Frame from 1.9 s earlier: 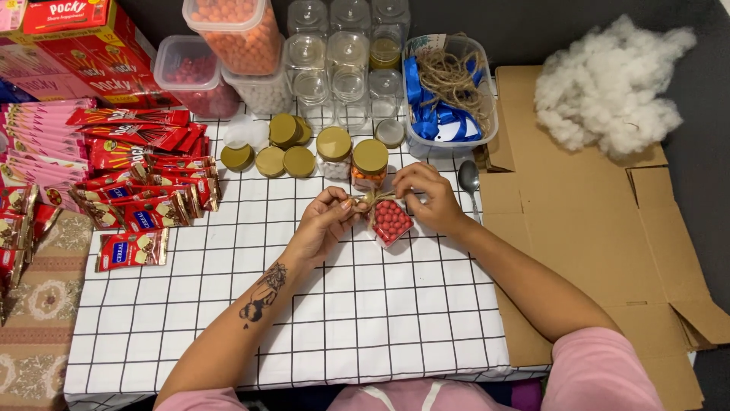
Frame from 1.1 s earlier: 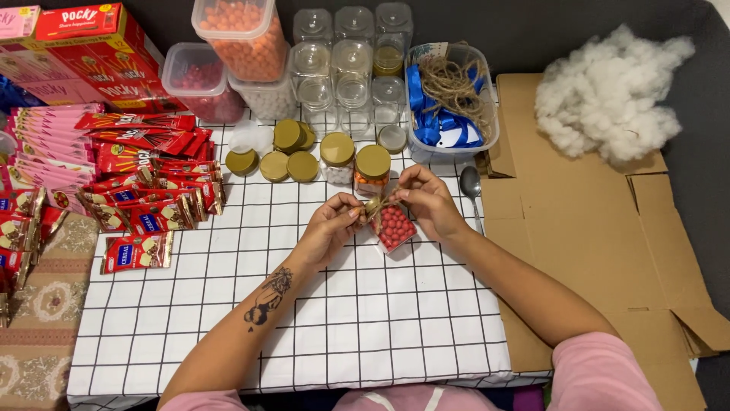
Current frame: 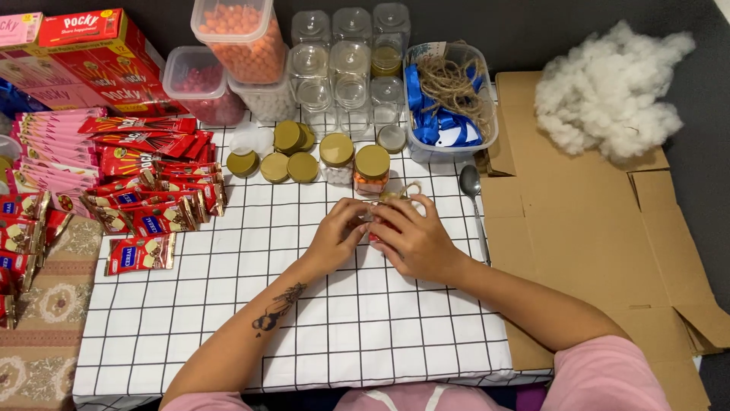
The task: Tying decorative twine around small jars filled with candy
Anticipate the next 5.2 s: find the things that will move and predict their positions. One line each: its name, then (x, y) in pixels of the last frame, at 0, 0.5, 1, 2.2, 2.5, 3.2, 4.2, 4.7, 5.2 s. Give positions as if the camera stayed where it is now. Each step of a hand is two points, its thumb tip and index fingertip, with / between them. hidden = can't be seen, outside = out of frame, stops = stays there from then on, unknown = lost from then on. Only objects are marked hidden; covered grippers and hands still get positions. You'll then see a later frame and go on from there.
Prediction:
small jar of red candy: (386, 223) (408, 201) (419, 201) stops
piece of jute twine: hidden hidden (467, 109) (480, 69) (472, 82) (528, 40) (534, 52) (398, 184) (365, 235)
piece of jute twine: (398, 196) (419, 173) (419, 179) stops
left hand: (365, 226)/(372, 207) (373, 235)/(378, 214) (373, 236)/(377, 213) (369, 223)/(375, 218) (424, 173)/(429, 137) (434, 91)/(431, 97) (390, 39)/(403, 48) (361, 168)/(369, 169) (284, 225)/(290, 227)
right hand: (371, 243)/(368, 227) (400, 221)/(396, 204) (489, 120)/(487, 121) (523, 32)/(520, 33) (501, 55)/(494, 58) outside outside/(729, 8) (435, 193)/(432, 171) (442, 218)/(442, 194)

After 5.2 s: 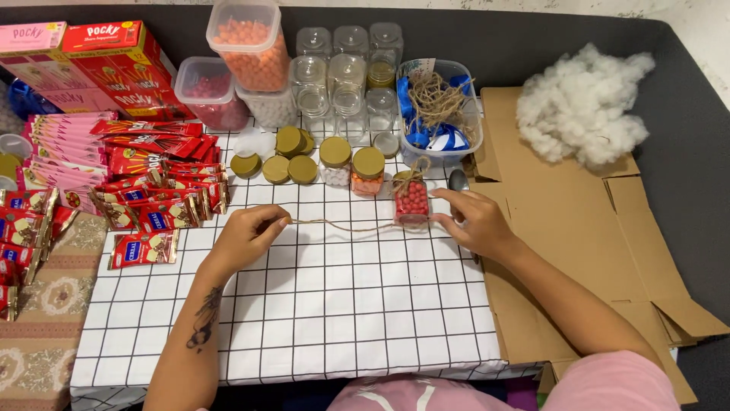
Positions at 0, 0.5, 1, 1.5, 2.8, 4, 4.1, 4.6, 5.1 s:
small jar of red candy: (411, 198) (411, 198) (411, 198) (411, 198) (407, 194) (437, 190) stops
small jar of orange candy: (367, 172) (367, 172) (367, 172) (367, 172) (367, 172) (387, 185) (388, 212) (386, 251) (382, 254)
piece of jute twine: (359, 229) (374, 235) (371, 239) (370, 235) (347, 237) (355, 233) (356, 235) (369, 223) (364, 227)
piece of jute twine: (411, 178) (411, 178) (411, 178) (411, 178) (409, 175) (440, 169) stops
left hand: (284, 219)/(289, 221) (279, 237)/(285, 233) (281, 233)/(285, 233) (271, 240)/(276, 236) (307, 239)/(312, 234) (337, 257)/(340, 231) (340, 254)/(342, 230) (368, 233)/(371, 231) (363, 229)/(374, 226)
right hand: (432, 215)/(431, 192) (463, 222)/(458, 219) (448, 238)/(453, 238) (453, 236)/(459, 237) (403, 218)/(396, 208) (387, 204)/(395, 151) (389, 227)/(391, 188) (385, 261)/(380, 226) (382, 256)/(379, 219)

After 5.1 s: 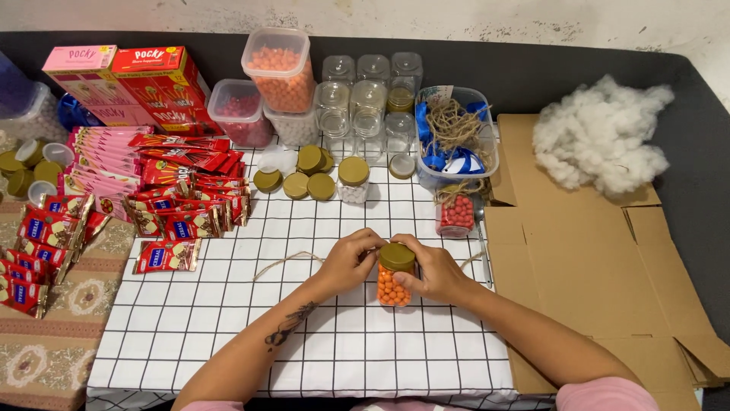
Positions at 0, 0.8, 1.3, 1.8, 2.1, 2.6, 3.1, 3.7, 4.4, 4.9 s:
piece of jute twine: (378, 248) (373, 249) (363, 250) (361, 249) (367, 253) (388, 254) (391, 253) (406, 234) stops
left hand: (377, 250)/(387, 247) (364, 254)/(371, 248) (273, 226)/(277, 224) (258, 201)/(252, 211) (262, 199)/(246, 218) (354, 194)/(333, 216) (386, 191)/(394, 190) (412, 211)/(416, 200) (405, 197)/(398, 191) (396, 199)/(396, 210)
right hand: (394, 278)/(392, 240) (389, 270)/(393, 240) (390, 266)/(395, 240) (392, 267)/(392, 234) (456, 243)/(449, 237) (445, 205)/(439, 210) (443, 186)/(421, 195) (406, 194)/(399, 186) (411, 211)/(414, 212) (414, 180)/(398, 177)

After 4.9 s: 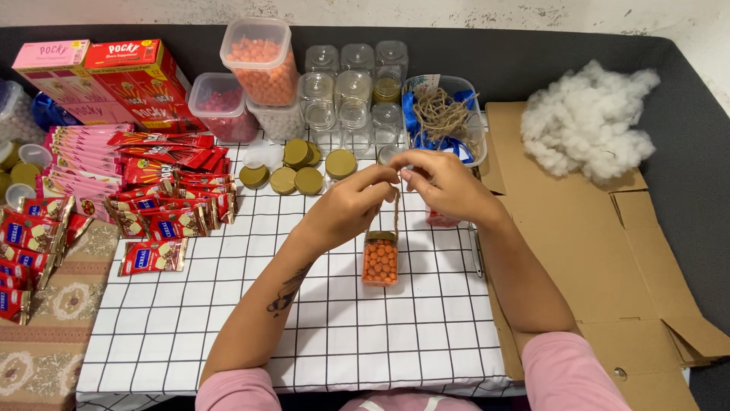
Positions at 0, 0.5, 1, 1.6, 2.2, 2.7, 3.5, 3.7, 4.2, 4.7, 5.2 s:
piece of jute twine: (395, 219) (393, 217) (382, 239) (381, 237) (381, 240) (385, 241) (386, 240) (386, 238) (384, 233) (378, 239) (377, 238)
left hand: (385, 190)/(386, 201) (379, 179)/(375, 189) (300, 237)/(302, 238) (363, 240)/(366, 229) (364, 240)/(363, 244) (368, 244)/(365, 249) (373, 236)/(381, 248) (372, 232)/(379, 240) (371, 229)/(381, 232) (381, 256)/(386, 235) (380, 244)/(382, 242)
right hand: (403, 170)/(387, 168) (395, 186)/(378, 162) (471, 230)/(457, 228) (402, 253)/(396, 224) (401, 239)/(403, 241) (407, 237)/(410, 241) (400, 238)/(402, 238) (399, 237)/(401, 238) (396, 233)/(399, 236) (380, 243)/(377, 237) (379, 240)/(377, 240)

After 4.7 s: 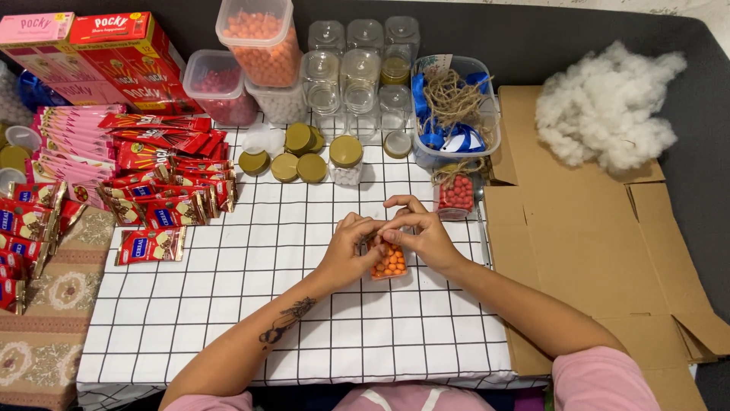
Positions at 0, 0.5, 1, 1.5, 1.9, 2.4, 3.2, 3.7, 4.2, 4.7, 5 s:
small jar of orange candy: (387, 255) (381, 257) (381, 257) (376, 258) (385, 245) (388, 239) (386, 244) (387, 249) (390, 243) stops
left hand: (384, 249)/(390, 227) (383, 236)/(386, 235) (378, 230)/(380, 239) (373, 226)/(371, 228) (376, 230)/(372, 227) (371, 228)/(369, 224) (366, 232)/(370, 232) (374, 230)/(375, 235) (372, 226)/(372, 234) (371, 235)/(370, 234) (377, 236)/(371, 235)
right hand: (384, 236)/(381, 229) (382, 234)/(381, 233) (386, 227)/(382, 228) (386, 228)/(384, 229) (385, 234)/(383, 236) (371, 245)/(370, 218) (370, 252)/(369, 220) (388, 227)/(371, 217) (390, 218)/(391, 221) (400, 214)/(399, 217) (395, 211)/(397, 213)

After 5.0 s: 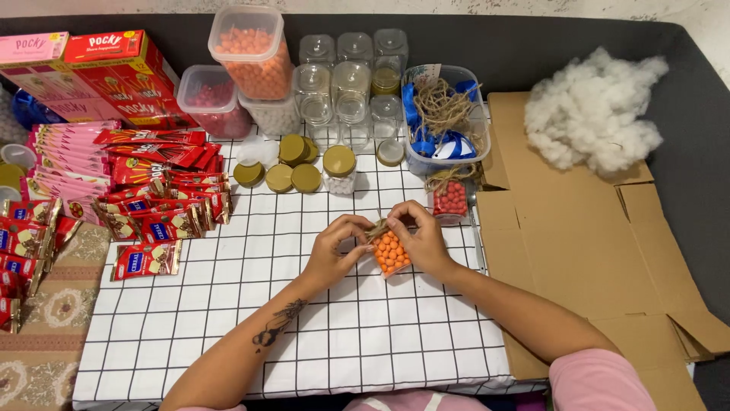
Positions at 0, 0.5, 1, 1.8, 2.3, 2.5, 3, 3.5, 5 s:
small jar of orange candy: (390, 250) (390, 246) (393, 242) (392, 248) (389, 248) (390, 247) (389, 247) (386, 244) (399, 206)
piece of jute twine: (379, 231) (377, 228) (382, 231) (376, 232) (375, 234) (375, 232) (375, 232) (376, 226) (398, 189)
left hand: (373, 245)/(367, 244) (369, 246)/(361, 243) (367, 244)/(362, 245) (365, 240)/(364, 236) (362, 246)/(357, 245) (363, 237)/(359, 235) (359, 243)/(359, 239) (355, 224)/(359, 227) (361, 240)/(364, 238)
right hand: (390, 219)/(392, 222) (392, 213)/(394, 214) (403, 211)/(400, 211) (389, 218)/(386, 213) (391, 217)/(391, 217) (390, 216)/(388, 215) (394, 216)/(395, 220) (395, 210)/(392, 199) (445, 172)/(438, 168)

